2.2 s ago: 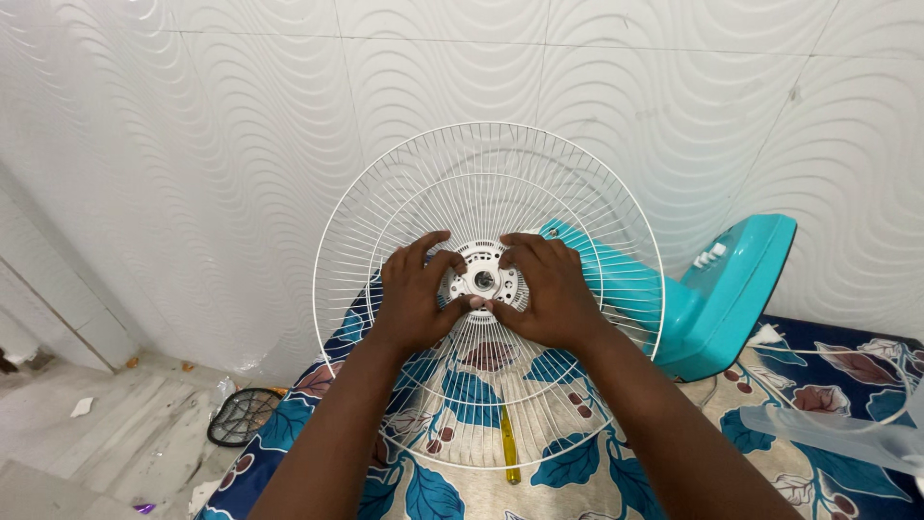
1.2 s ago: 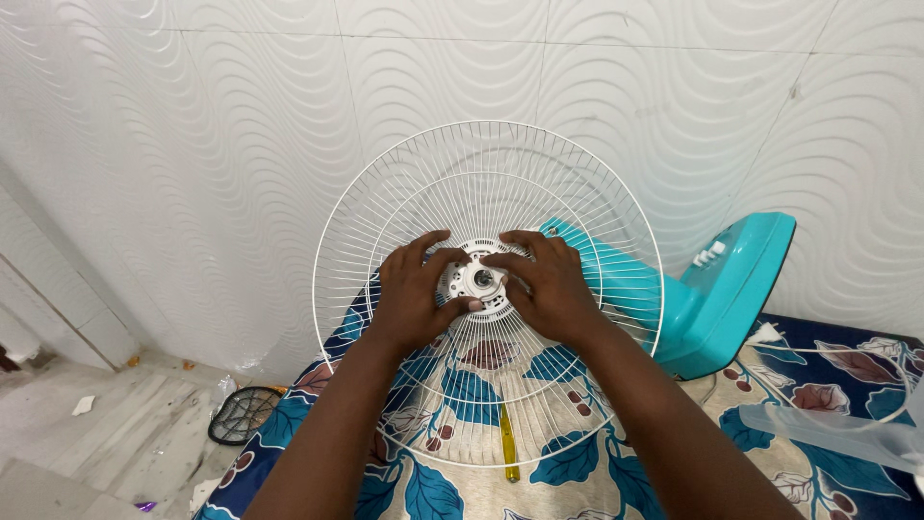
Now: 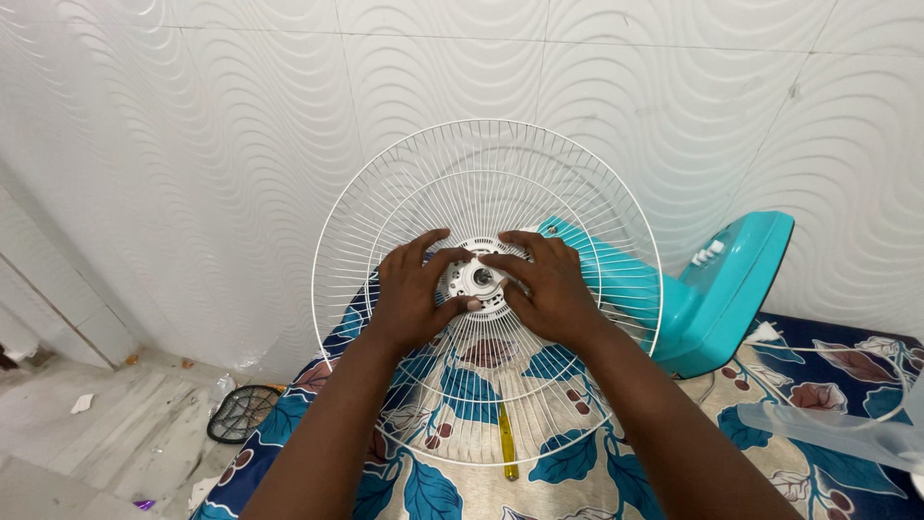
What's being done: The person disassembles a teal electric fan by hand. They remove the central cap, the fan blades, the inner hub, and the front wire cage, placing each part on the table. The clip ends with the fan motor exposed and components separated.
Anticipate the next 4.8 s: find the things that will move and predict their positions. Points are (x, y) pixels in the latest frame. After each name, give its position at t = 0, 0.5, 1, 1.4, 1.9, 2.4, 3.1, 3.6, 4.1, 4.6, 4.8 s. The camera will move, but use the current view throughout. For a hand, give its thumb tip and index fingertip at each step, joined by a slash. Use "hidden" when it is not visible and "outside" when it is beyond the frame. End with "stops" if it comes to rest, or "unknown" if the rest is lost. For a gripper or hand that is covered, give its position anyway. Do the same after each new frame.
left hand: (481, 308)/(465, 257) (482, 310)/(460, 261) (479, 309)/(453, 283) (481, 309)/(465, 257) (481, 310)/(455, 281) (482, 309)/(460, 263) (481, 308)/(465, 257) (481, 310)/(456, 269) (482, 311)/(457, 277) (483, 311)/(463, 262) (481, 311)/(456, 277)

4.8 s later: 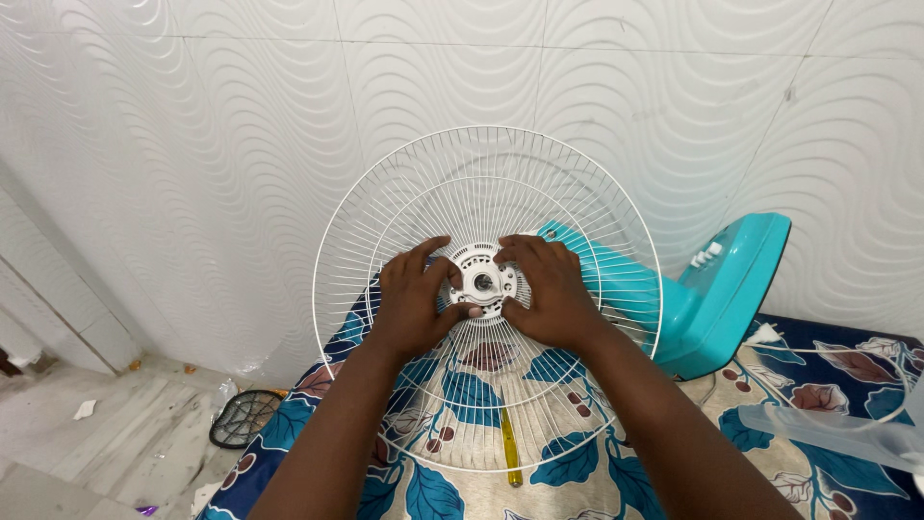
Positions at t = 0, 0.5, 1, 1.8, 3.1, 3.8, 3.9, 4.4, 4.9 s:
left hand: (481, 316)/(456, 282) (482, 317)/(461, 269) (484, 316)/(458, 254) (482, 318)/(466, 257) stops
right hand: (510, 308)/(499, 261) (512, 295)/(499, 259) (500, 309)/(501, 257) (509, 312)/(500, 250) (515, 284)/(496, 244) (498, 309)/(493, 264) (498, 307)/(492, 264) (502, 300)/(496, 264) (506, 296)/(499, 264)

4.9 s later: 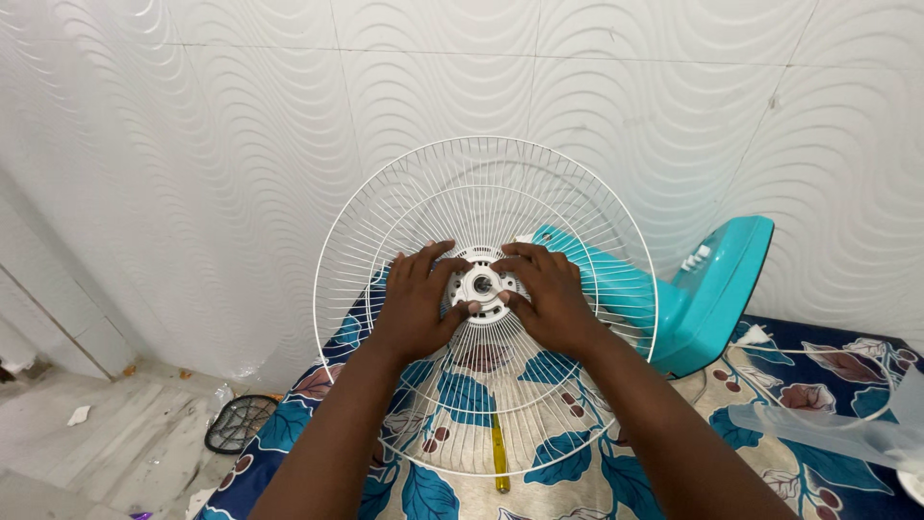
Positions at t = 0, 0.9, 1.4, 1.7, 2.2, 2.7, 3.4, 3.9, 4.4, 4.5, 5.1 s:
left hand: (480, 307)/(466, 266) (480, 321)/(471, 260) (479, 304)/(463, 267) (468, 294)/(458, 284) (474, 305)/(466, 267) (482, 324)/(456, 298) (478, 311)/(468, 265) (480, 322)/(456, 296) (478, 315)/(462, 278) (477, 317)/(457, 299) (477, 317)/(458, 291)

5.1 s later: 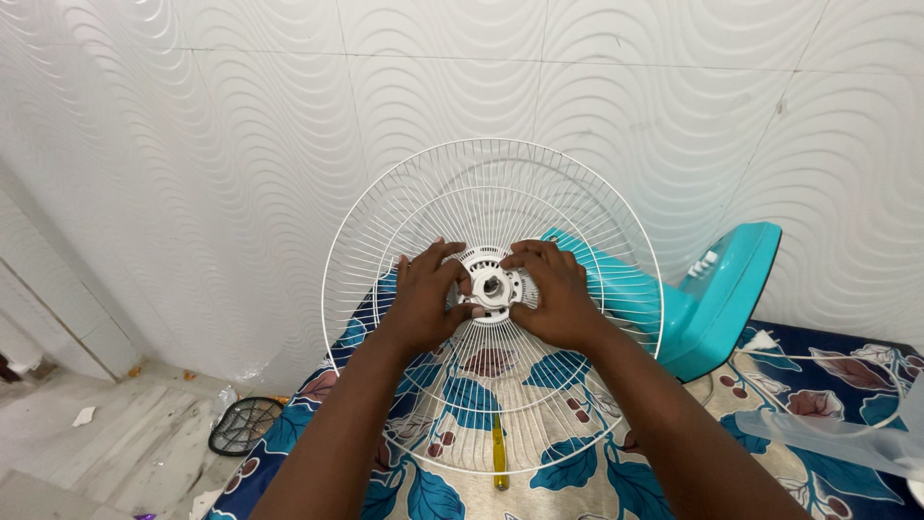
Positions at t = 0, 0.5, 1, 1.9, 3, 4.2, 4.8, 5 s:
white plastic locking nut: (492, 287) (487, 286) (493, 291) (499, 296) (509, 340) (673, 394) (802, 437) (835, 448)
left hand: (481, 317)/(463, 290) (482, 310)/(467, 271) (480, 306)/(476, 279) (477, 291)/(476, 286) (494, 329)/(488, 318) (664, 375)/(652, 356) (796, 433)/(773, 400) (819, 453)/(801, 413)
right hand: (515, 313)/(507, 267) (504, 302)/(503, 271) (505, 307)/(505, 271) (495, 331)/(507, 275) (508, 365)/(517, 312) (683, 389)/(674, 362) (815, 434)/(802, 421) (856, 457)/(838, 444)

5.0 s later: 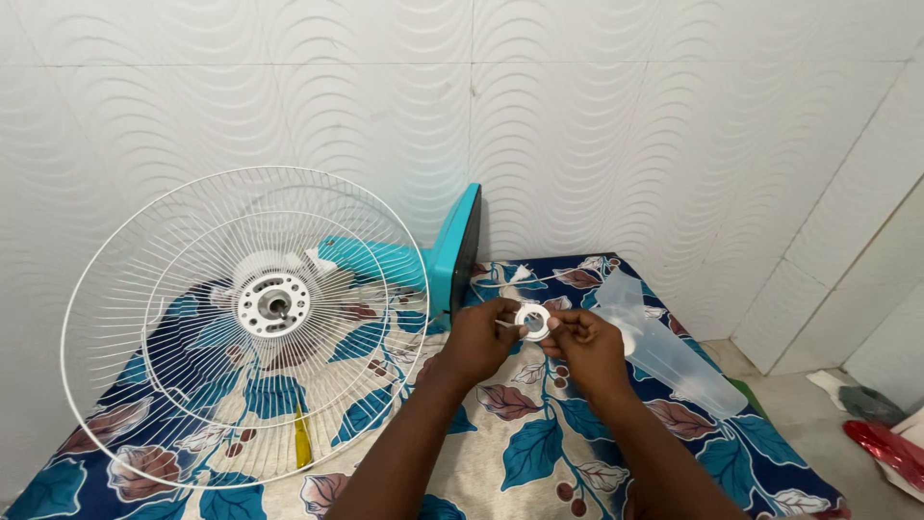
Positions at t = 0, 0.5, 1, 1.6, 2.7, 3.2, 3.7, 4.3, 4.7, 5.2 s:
white plastic locking nut: (533, 322) (576, 324) (597, 325) (615, 331) (623, 320) stops
white wire fan cage: (257, 318) (257, 318) (257, 318) (257, 318) (257, 318) (257, 318) (285, 304) stops
left hand: (527, 329)/(518, 306) (566, 342)/(561, 313) (591, 335)/(587, 315) (599, 342)/(608, 314) (429, 291)/(437, 274) (289, 317)/(295, 296) (112, 337)/(80, 340) (115, 359)/(142, 342) (119, 360)/(137, 337) (121, 367)/(141, 339)
right hand: (553, 325)/(549, 321) (594, 323)/(589, 322) (616, 324)/(613, 323) (633, 321)/(632, 326) (470, 297)/(471, 308) (411, 305)/(414, 310) (419, 312)/(414, 310) (418, 314)/(405, 308) (420, 327)/(410, 311) (422, 304)/(434, 301)

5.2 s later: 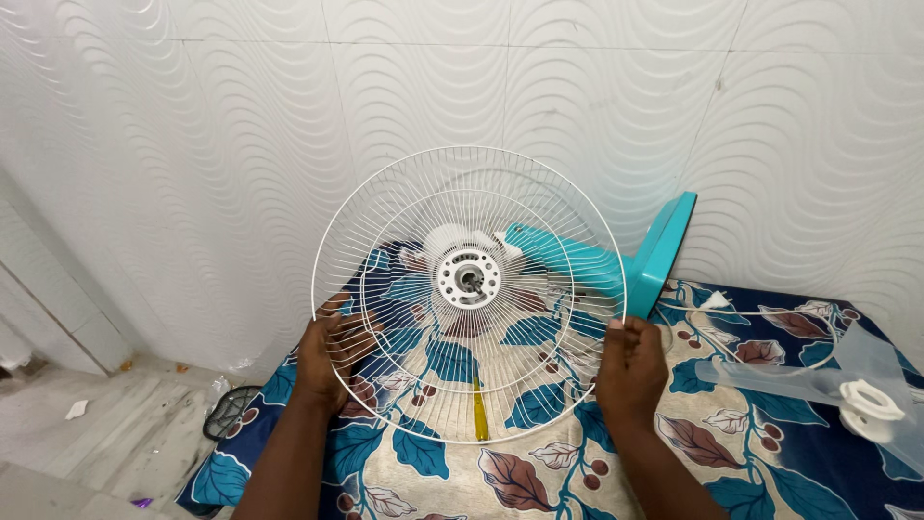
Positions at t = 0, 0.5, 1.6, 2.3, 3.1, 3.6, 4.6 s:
left hand: (334, 316)/(348, 295) (338, 318)/(350, 294) (333, 305)/(353, 293) (328, 308)/(356, 296) (321, 309)/(353, 297) (331, 325)/(314, 272) (328, 263)/(313, 231)
right hand: (611, 323)/(620, 321) (487, 318)/(492, 289) (482, 289)/(482, 276) (487, 293)/(490, 278) (605, 289)/(607, 279) (595, 309)/(590, 294) (591, 295)/(593, 281)

